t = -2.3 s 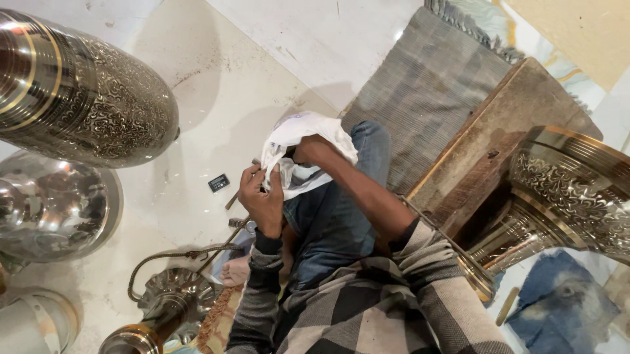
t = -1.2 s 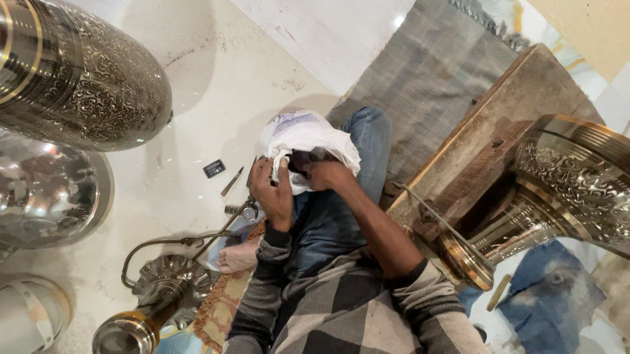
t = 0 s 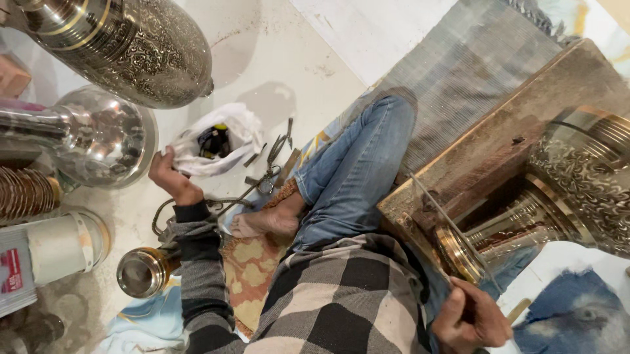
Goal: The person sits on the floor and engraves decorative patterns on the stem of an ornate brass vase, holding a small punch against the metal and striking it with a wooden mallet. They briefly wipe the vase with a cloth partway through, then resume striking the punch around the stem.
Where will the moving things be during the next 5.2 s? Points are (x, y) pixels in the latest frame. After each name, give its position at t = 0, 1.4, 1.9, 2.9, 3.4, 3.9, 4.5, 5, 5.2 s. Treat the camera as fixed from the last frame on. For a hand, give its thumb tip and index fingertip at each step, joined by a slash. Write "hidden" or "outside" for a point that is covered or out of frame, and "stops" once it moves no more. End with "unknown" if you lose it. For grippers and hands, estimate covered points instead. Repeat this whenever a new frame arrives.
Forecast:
white plastic bag: (215, 141) (330, 174) stops
small dark metal punch: hidden hidden (393, 159) (511, 213) (514, 230) (520, 244) (510, 227) (516, 219) (523, 246)
wooden stick mallet: hidden (537, 280) (537, 280) (537, 280) (575, 316) outside outside outside outside
left hand: (165, 147)/(173, 145) (344, 141)/(343, 139) (410, 166)/(414, 163) (491, 226)/(521, 202) (496, 223)/(532, 225) (494, 231)/(536, 237) (491, 230)/(527, 223) (500, 230)/(535, 222) (500, 232)/(545, 238)
right hand: (458, 290)/(458, 285) (498, 270)/(499, 272) (516, 279)/(523, 279) (495, 283)/(508, 278) (526, 319)/(521, 310) (588, 351)/(617, 339) (609, 337)/outside (575, 311)/(592, 304) (553, 304)/(575, 301)

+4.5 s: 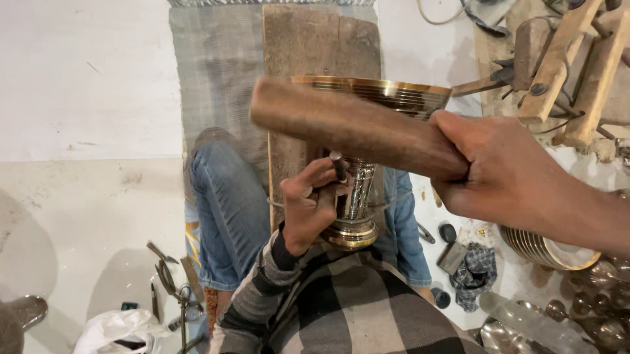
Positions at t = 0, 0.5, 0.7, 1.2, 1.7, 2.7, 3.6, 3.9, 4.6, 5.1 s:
small dark metal punch: (340, 169) (336, 160) (359, 175) (363, 173) (372, 186) (385, 229) (356, 189) (346, 177) (360, 180) (368, 189)
wooden stick mallet: (379, 136) (402, 129) (424, 134) (459, 128) (424, 178) (439, 253) (429, 184) (422, 138) (413, 154) (429, 180)
left hand: (335, 182)/(344, 158) (339, 177)/(346, 151) (339, 179)/(361, 158) (343, 187)/(362, 160) (348, 192)/(382, 168) (353, 200)/(400, 216) (337, 190)/(360, 171) (335, 187)/(348, 160) (342, 184)/(355, 163) (348, 196)/(373, 172)
right hand: (448, 188)/(453, 163) (422, 186)/(425, 170) (411, 192)/(419, 174) (438, 183)/(441, 172) (440, 207)/(450, 195) (438, 253)/(462, 243) (488, 217)/(491, 193) (488, 196)/(487, 170) (463, 199)/(460, 173) (465, 215)/(472, 194)

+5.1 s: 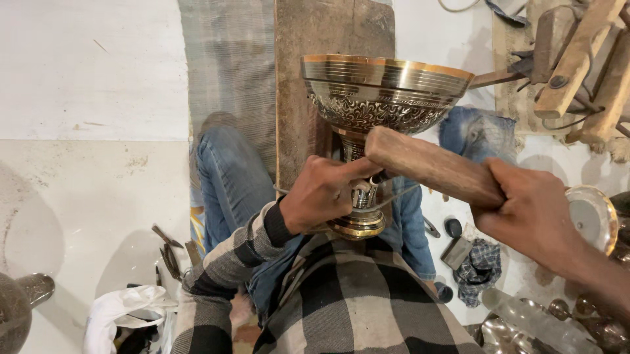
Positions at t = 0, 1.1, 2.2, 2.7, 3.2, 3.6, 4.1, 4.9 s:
small dark metal punch: (377, 178) (385, 210) (374, 177) (327, 175) (313, 152) (336, 161) (331, 161) (356, 167)
wooden stick mallet: (443, 171) (474, 231) (456, 148) (486, 71) (504, 168) (442, 168) (391, 120) (437, 167)
left hand: (356, 185)/(384, 161) (351, 200)/(394, 197) (349, 185)/(365, 168) (342, 190)/(330, 165) (327, 165)/(318, 140) (334, 165)/(333, 143) (326, 168)/(334, 154) (339, 190)/(363, 142)
right hand: (476, 209)/(484, 187) (495, 248)/(504, 228) (493, 194)/(498, 172) (460, 90)/(449, 69) (423, 164)/(434, 154) (410, 199)/(421, 180) (471, 166)/(417, 114) (476, 199)/(479, 144)

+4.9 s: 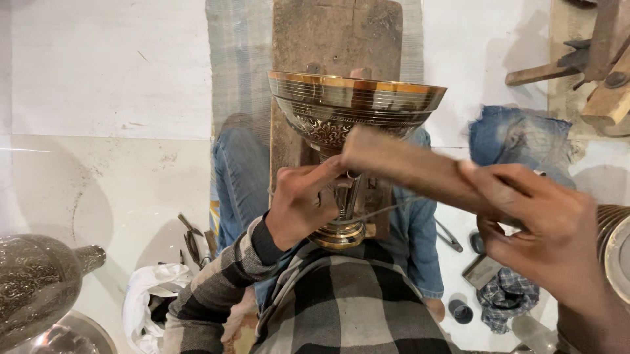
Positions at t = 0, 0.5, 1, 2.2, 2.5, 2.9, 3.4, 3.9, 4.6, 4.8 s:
small dark metal punch: (349, 174) (387, 188) (389, 210) (338, 169) (333, 167) (335, 171) (335, 178) hidden hidden hidden
wooden stick mallet: (438, 179) (443, 205) (434, 261) (405, 135) (392, 127) (391, 138) (419, 144) (399, 172) (419, 168) (436, 172)
left hand: (333, 196)/(355, 149) (338, 180)/(382, 169) (357, 182)/(387, 178) (335, 173)/(329, 145) (333, 176)/(331, 149) (334, 171)/(328, 153) (336, 175)/(337, 164) (316, 185)/(319, 175) (329, 184)/(338, 172) (331, 196)/(348, 163)
right hand: (483, 218)/(486, 157) (454, 231)/(469, 215) (414, 268)/(440, 259) (482, 161)/(398, 109) (469, 166)/(384, 107) (476, 174)/(390, 115) (491, 183)/(424, 125) (453, 191)/(380, 154) (472, 199)/(415, 143) (480, 208)/(456, 140)

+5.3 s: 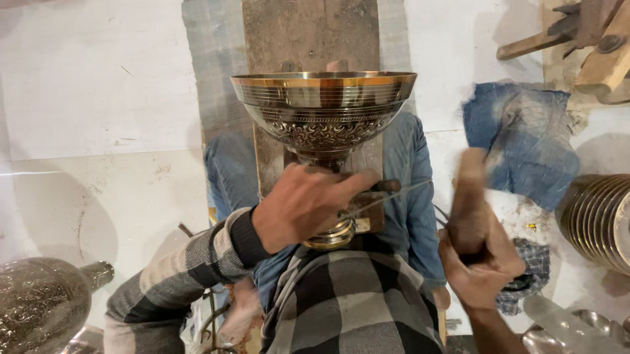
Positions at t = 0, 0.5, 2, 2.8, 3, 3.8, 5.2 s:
small dark metal punch: (382, 186) (291, 162) (308, 190) (320, 185) (315, 188) (300, 194) hidden
wooden stick mallet: (469, 208) (440, 231) (386, 156) (401, 155) (405, 158) (391, 158) (418, 168)
left hand: (339, 192)/(368, 173) (317, 174)/(314, 149) (314, 183)/(314, 172) (316, 183)/(319, 173) (316, 184)/(313, 174) (311, 185)/(304, 177) (318, 209)/(328, 178)
right hand: (448, 236)/(470, 205) (411, 251)/(437, 227) (453, 173)/(363, 139) (464, 192)/(395, 143) (450, 186)/(391, 143) (432, 177)/(353, 148) (474, 197)/(441, 150)

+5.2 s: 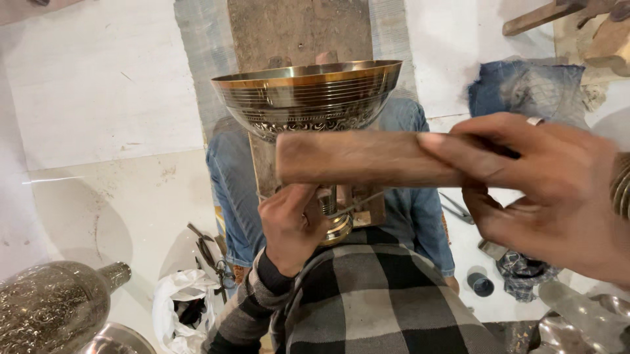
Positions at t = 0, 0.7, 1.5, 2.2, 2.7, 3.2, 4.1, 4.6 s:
small dark metal punch: hidden (373, 186) (298, 182) hidden hidden (303, 193) hidden hidden
wooden stick mallet: (413, 160) (428, 213) (392, 164) (368, 166) (369, 165) (397, 162) (404, 173) (396, 178)
left hand: (314, 207)/(321, 175) (334, 200)/(363, 171) (303, 185)/(298, 166) (309, 189)/(302, 177) (306, 194)/(300, 182) (309, 190)/(298, 187) (310, 207)/(308, 196) (315, 210)/(319, 189)
right hand: (476, 188)/(437, 140) (433, 245)/(450, 216) (416, 201)/(422, 161) (443, 176)/(353, 147) (438, 177)/(346, 150) (459, 187)/(385, 154) (417, 178)/(354, 156) (453, 195)/(429, 166)

